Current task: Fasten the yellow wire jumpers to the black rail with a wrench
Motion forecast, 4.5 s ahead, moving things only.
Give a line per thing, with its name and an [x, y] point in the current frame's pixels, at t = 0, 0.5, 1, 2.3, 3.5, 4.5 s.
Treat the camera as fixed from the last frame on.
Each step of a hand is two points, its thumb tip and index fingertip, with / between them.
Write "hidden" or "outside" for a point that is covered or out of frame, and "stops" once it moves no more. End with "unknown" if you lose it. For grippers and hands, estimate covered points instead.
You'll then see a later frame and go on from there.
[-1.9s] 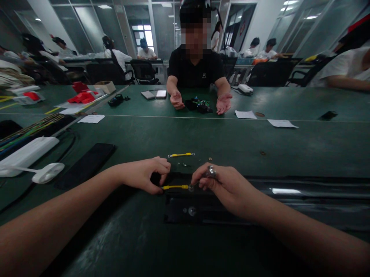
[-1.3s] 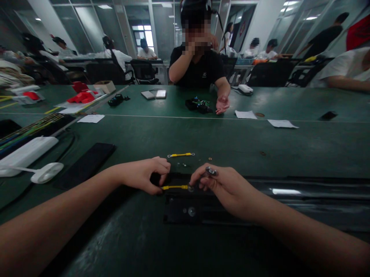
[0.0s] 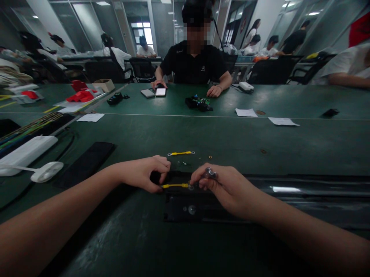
small silver wrench: [210, 173] [212, 173] [209, 174] [208, 173] [206, 173] [215, 166]

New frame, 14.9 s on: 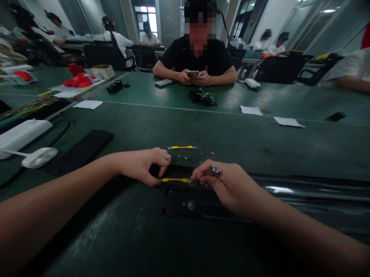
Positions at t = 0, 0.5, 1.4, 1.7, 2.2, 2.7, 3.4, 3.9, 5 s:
right hand: [204, 175]/[197, 180] [204, 174]/[198, 180] [198, 180]/[197, 183] [202, 176]/[196, 178] stops

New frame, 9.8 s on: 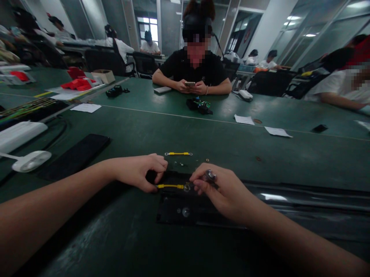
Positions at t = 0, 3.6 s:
small silver wrench: [210, 176] [203, 183]
left hand: [156, 191]/[155, 186] [67, 159]/[69, 130]

